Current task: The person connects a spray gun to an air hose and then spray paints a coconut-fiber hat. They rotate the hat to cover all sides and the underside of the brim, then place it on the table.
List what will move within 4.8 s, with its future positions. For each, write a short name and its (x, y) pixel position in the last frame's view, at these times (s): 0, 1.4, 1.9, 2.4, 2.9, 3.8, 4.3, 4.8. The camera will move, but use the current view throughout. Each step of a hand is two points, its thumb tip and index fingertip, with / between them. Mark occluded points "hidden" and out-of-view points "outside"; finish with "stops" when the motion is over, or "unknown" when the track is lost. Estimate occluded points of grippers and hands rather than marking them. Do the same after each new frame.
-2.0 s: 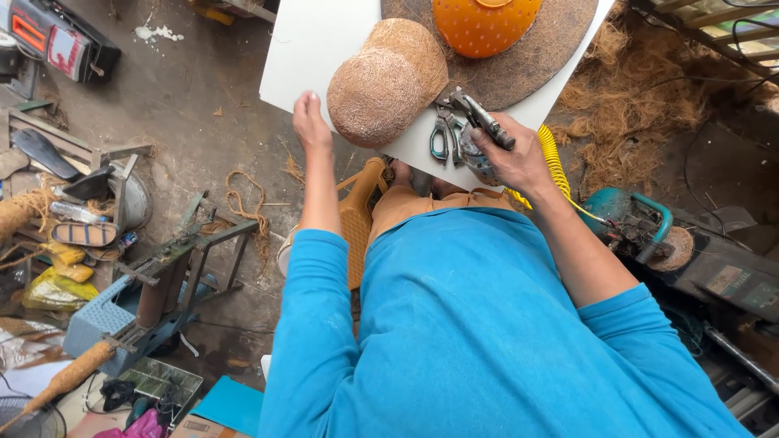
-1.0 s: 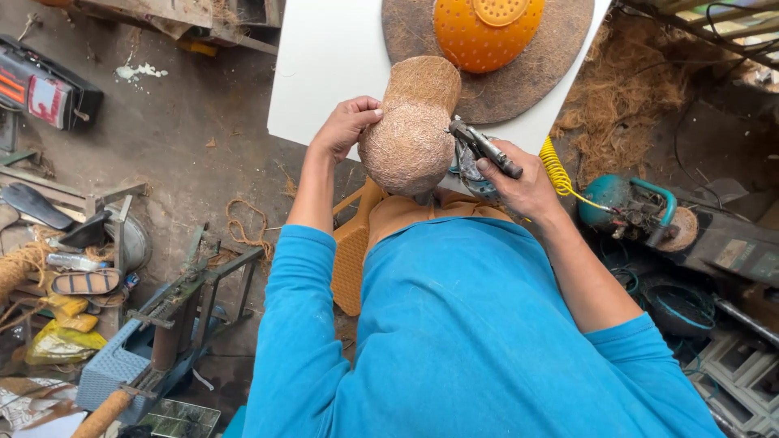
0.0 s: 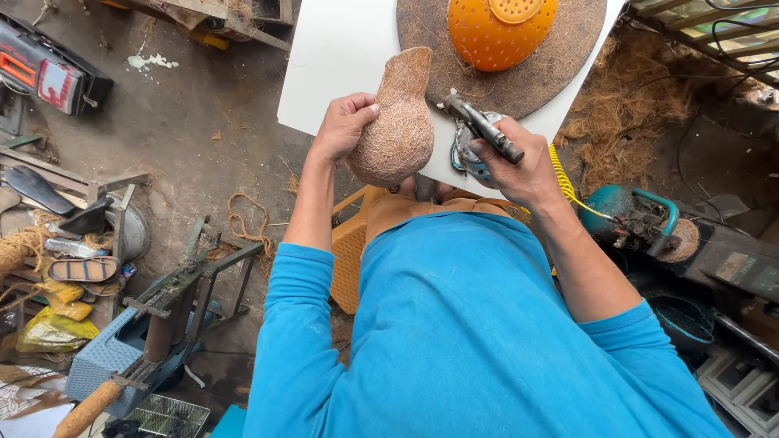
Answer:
coconut-fiber hat: (394, 124) (386, 137) (385, 135) (385, 135) (388, 137) (392, 127) (380, 122) (377, 121)
metal spray gun with yellow air hose: (478, 135) (484, 148) (486, 146) (486, 146) (495, 136) (490, 138) (491, 145) (493, 144)
left hand: (378, 106)/(384, 101) (347, 117)/(349, 114) (344, 120)/(344, 114) (339, 120)/(339, 114) (342, 123)/(343, 116) (341, 117)/(348, 110) (323, 118)/(334, 107) (319, 121)/(330, 107)
right hand: (466, 141)/(481, 145) (476, 158)/(490, 156) (480, 151)/(493, 153) (479, 150)/(491, 151) (485, 136)/(501, 143) (483, 141)/(497, 146) (486, 150)/(499, 153) (489, 154)/(500, 154)

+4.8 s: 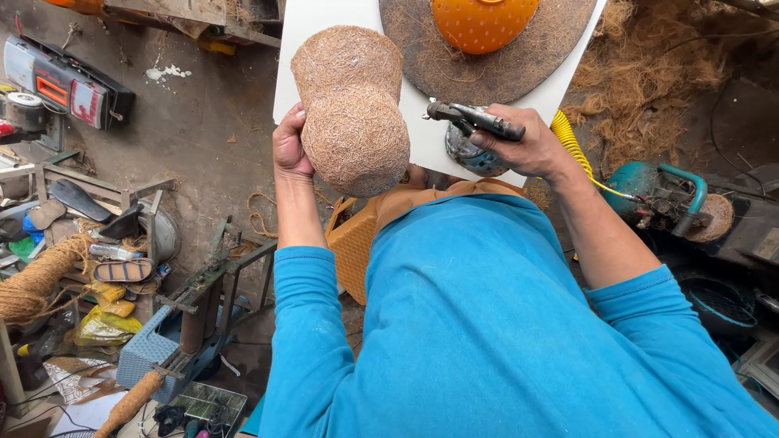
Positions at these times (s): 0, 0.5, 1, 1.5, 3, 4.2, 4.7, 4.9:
coconut-fiber hat: (352, 112) (357, 117) (363, 122) (356, 114) (406, 74) (383, 77) (401, 76) (394, 82)
metal spray gun with yellow air hose: (473, 128) (484, 107) (492, 108) (484, 134) (478, 151) (478, 139) (463, 142) (463, 140)
left hand: (304, 116)/(314, 102) (310, 120)/(319, 107) (315, 120)/(326, 110) (308, 114)/(319, 101) (380, 118)/(396, 104) (350, 109)/(312, 105) (387, 120)/(344, 105) (372, 125)/(328, 103)
right hand: (470, 138)/(482, 137) (479, 111)/(496, 118) (486, 114)/(492, 116) (482, 143)/(491, 144) (471, 159)/(472, 151) (471, 144)/(476, 138) (451, 155)/(455, 140) (455, 152)/(456, 138)

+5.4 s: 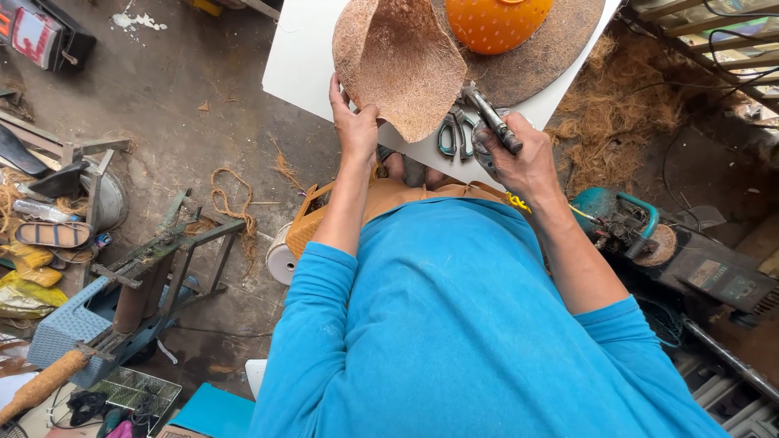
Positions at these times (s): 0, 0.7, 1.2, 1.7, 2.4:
coconut-fiber hat: (398, 66) (390, 68) (398, 70) (385, 45) (361, 25)
metal spray gun with yellow air hose: (489, 125) (507, 121) (506, 113) (455, 137) (431, 134)
left hand: (372, 108)/(334, 75) (357, 112)/(320, 74) (361, 111)/(328, 73) (360, 86)/(317, 52) (347, 75)/(305, 46)
right hand: (480, 131)/(496, 142) (495, 123)/(513, 137) (494, 117)/(510, 127) (444, 150)/(451, 145) (419, 149)/(428, 145)

